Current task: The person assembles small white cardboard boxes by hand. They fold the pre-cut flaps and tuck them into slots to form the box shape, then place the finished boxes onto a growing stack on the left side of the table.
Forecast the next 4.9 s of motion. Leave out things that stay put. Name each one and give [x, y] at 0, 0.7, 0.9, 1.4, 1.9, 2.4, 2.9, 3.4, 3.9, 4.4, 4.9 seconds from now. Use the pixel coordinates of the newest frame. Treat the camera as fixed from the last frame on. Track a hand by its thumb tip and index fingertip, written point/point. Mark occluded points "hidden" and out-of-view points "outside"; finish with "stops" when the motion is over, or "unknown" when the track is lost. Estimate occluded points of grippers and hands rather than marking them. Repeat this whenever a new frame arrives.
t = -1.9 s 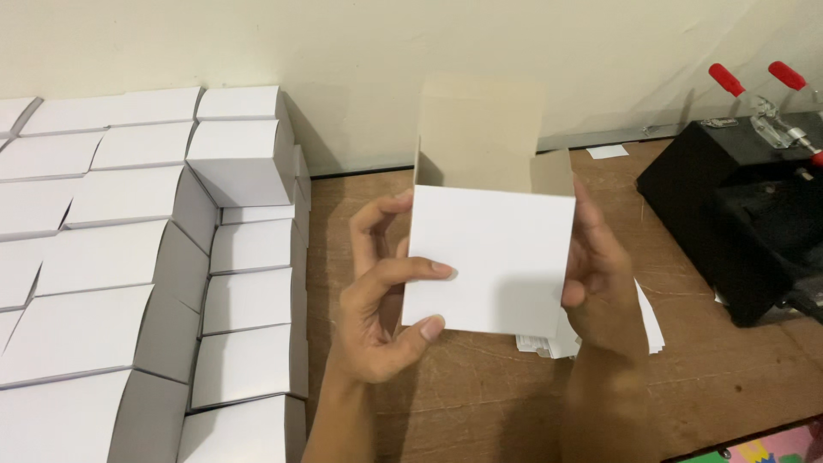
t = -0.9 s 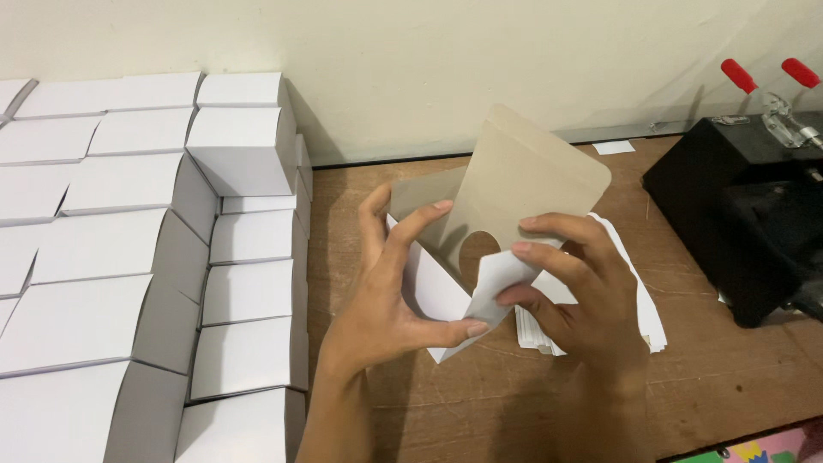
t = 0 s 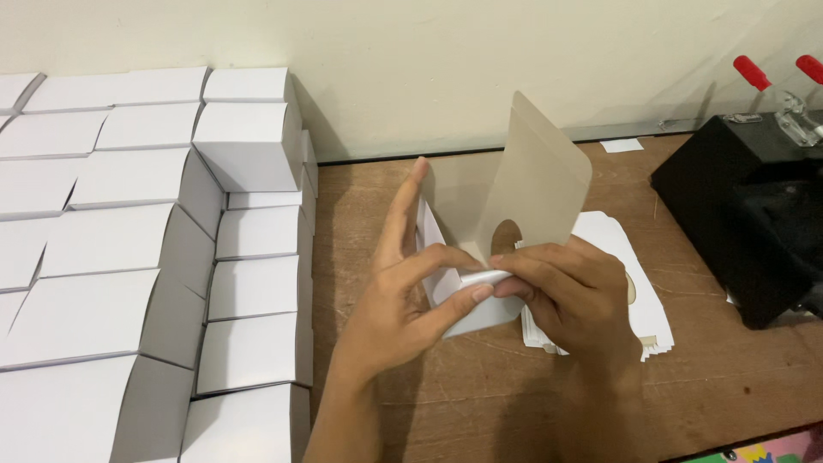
white cardboard box: [473, 264] [472, 238] [460, 239] [486, 264] [532, 293] [510, 251] [507, 231] [501, 225] [510, 222] stops
left hand: [485, 287]/[482, 274] [480, 268]/[455, 300] [476, 267]/[456, 294] [491, 281]/[464, 307] [473, 306]/[415, 197] [532, 329]/[496, 213] [479, 256]/[486, 208] [487, 252]/[488, 206] [502, 257]/[502, 214] [488, 248]/[514, 217] [480, 243]/[494, 238]
right hand: [504, 272]/[496, 262] [494, 251]/[508, 255] [533, 232]/[496, 247] [516, 263]/[502, 267] [613, 272]/[585, 288] [558, 317]/[568, 246] [566, 256]/[573, 236] [511, 244]/[555, 218] [569, 244]/[559, 221] [524, 247]/[519, 227] [504, 243]/[507, 244]

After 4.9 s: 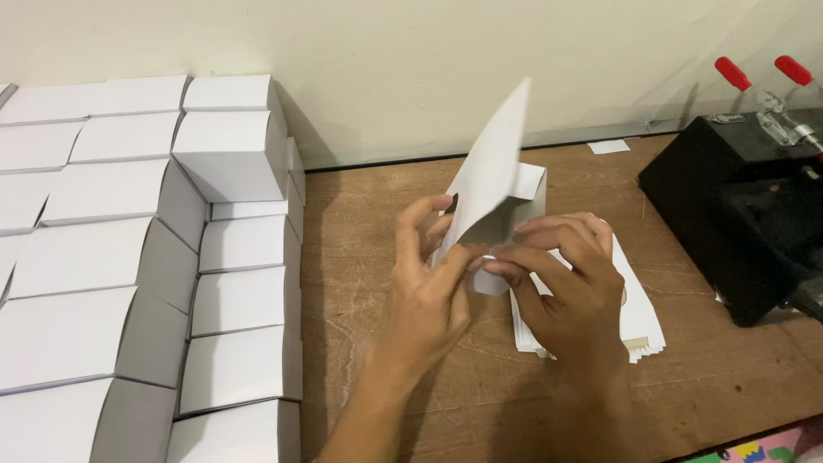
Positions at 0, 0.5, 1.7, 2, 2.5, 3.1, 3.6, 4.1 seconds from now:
white cardboard box: [495, 229] [526, 237] [504, 258] [506, 263] [514, 290] [506, 291] [504, 340] [496, 333]
left hand: [468, 253]/[482, 248] [481, 258]/[497, 256] [516, 295]/[494, 219] [502, 322]/[508, 239] [475, 352]/[517, 260] [461, 355]/[473, 271] [442, 387]/[459, 290] [444, 346]/[441, 228]
right hand: [493, 253]/[495, 254] [508, 269]/[537, 273] [496, 279]/[526, 273] [571, 260]/[551, 256] [540, 265]/[573, 234] [559, 275]/[554, 245] [548, 286]/[552, 251] [634, 388]/[562, 303]

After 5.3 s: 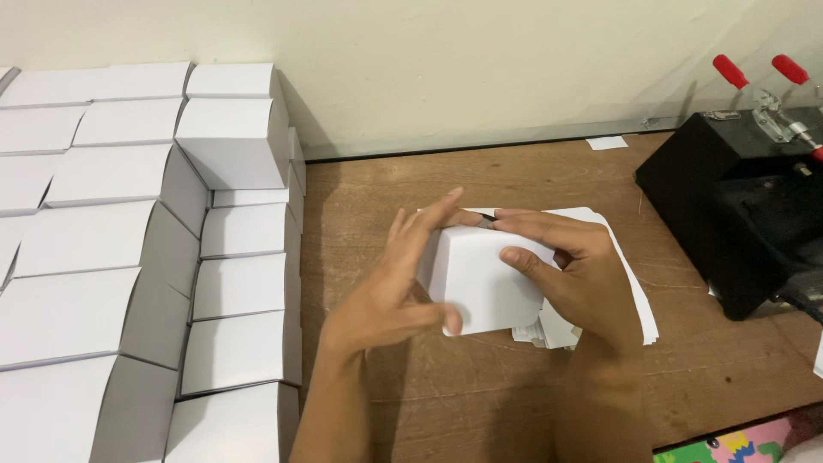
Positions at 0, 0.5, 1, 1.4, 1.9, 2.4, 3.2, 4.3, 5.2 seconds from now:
white cardboard box: [486, 277] [466, 269] [453, 261] [466, 227] [464, 221] [468, 266] [446, 339] [483, 267] [481, 276]
left hand: [464, 324]/[458, 195] [472, 250]/[467, 258] [411, 205]/[420, 212] [462, 277]/[457, 225] [464, 251]/[458, 217] [466, 295]/[452, 200] [460, 251]/[458, 260] [481, 309]/[446, 184] [493, 313]/[449, 188]
right hand: [504, 251]/[496, 226] [521, 260]/[514, 264] [470, 317]/[462, 259] [489, 276]/[486, 228] [494, 244]/[483, 218] [520, 230]/[512, 213] [510, 267]/[502, 232] [570, 212]/[574, 194] [529, 296]/[519, 265]

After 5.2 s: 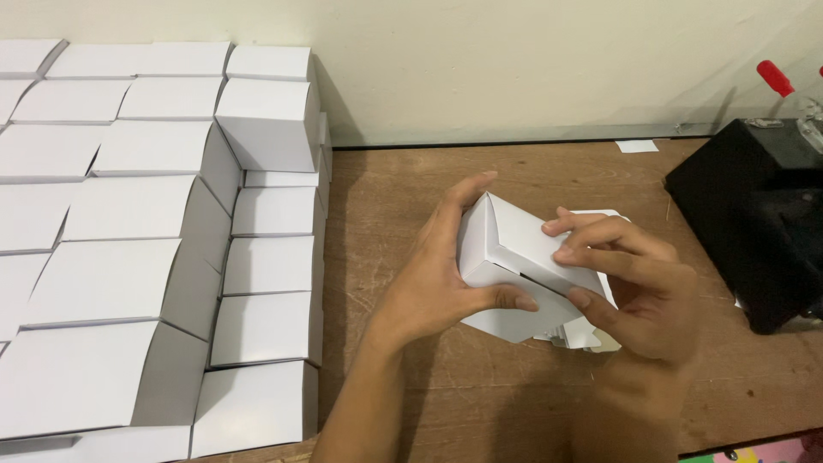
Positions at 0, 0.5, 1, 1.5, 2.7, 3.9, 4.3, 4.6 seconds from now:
white cardboard box: [521, 268] [515, 273] [525, 268] [520, 226] [514, 234] [502, 227] [494, 218] [493, 207]
left hand: [534, 304]/[493, 178] [516, 290]/[475, 219] [516, 281]/[500, 252] [499, 228]/[485, 173] [491, 236]/[483, 180] [462, 204]/[456, 191] [452, 202]/[453, 190] [485, 217]/[455, 178]
right hand: [568, 291]/[561, 259] [573, 296]/[571, 269] [590, 301]/[580, 273] [547, 266]/[552, 253] [564, 324]/[555, 266] [494, 292]/[501, 266] [508, 273]/[485, 236] [525, 263]/[502, 224]

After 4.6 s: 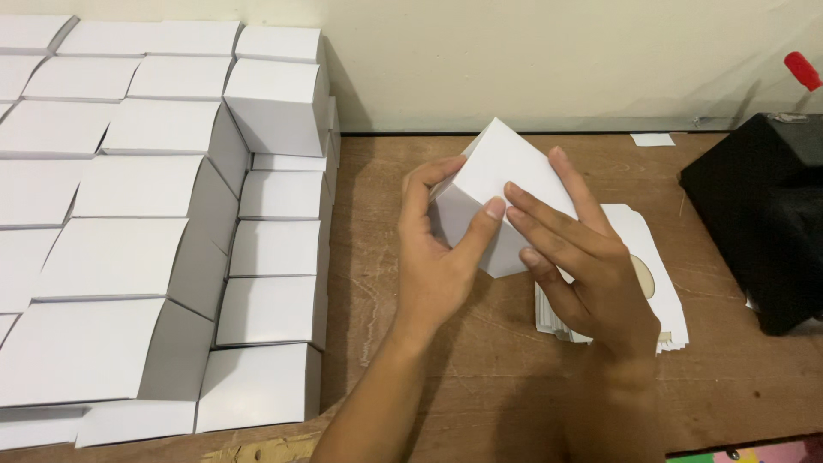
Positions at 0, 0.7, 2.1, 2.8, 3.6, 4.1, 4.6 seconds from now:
white cardboard box: [502, 195] [407, 168] [265, 145] stops
flat white box blank with round hole: [624, 270] [624, 270] [624, 270] [624, 270] [593, 266] [627, 254] [510, 215]
left hand: [493, 204]/[463, 164] [398, 205]/[341, 150] [514, 276]/[507, 243] [564, 316]/[556, 297] [544, 294]/[545, 280] [537, 281]/[534, 261] [467, 204]/[468, 187]
right hand: [532, 253]/[510, 212] [425, 219]/[432, 164] [492, 251]/[488, 213] [550, 300]/[571, 266] [575, 291]/[570, 283] [672, 259]/[668, 238] [591, 229]/[575, 209]

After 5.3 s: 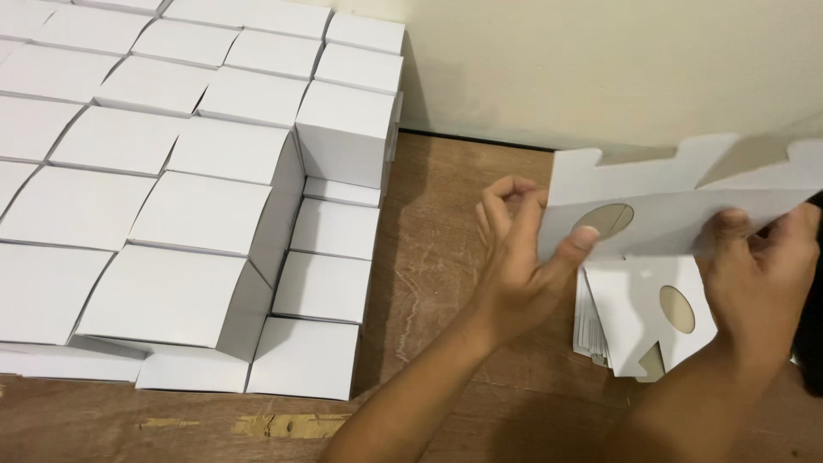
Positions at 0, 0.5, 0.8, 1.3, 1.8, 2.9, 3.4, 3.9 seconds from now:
flat white box blank with round hole: [682, 206] [658, 207] [685, 209] [666, 215] [662, 209] [640, 295] [661, 244] [653, 227]
left hand: [586, 231]/[573, 208] [594, 222]/[579, 179] [616, 236]/[600, 187] [571, 186]/[527, 118] [566, 182]/[520, 134] [624, 245]/[592, 258] [625, 224]/[596, 159] [579, 213]/[533, 178]
right hand: [730, 199]/[753, 193] [644, 226]/[789, 159] [634, 237]/[822, 161] [696, 260]/[685, 268] [709, 236]/[734, 300] [640, 270]/[631, 285] [743, 249]/[731, 248] [771, 217]/[812, 197]

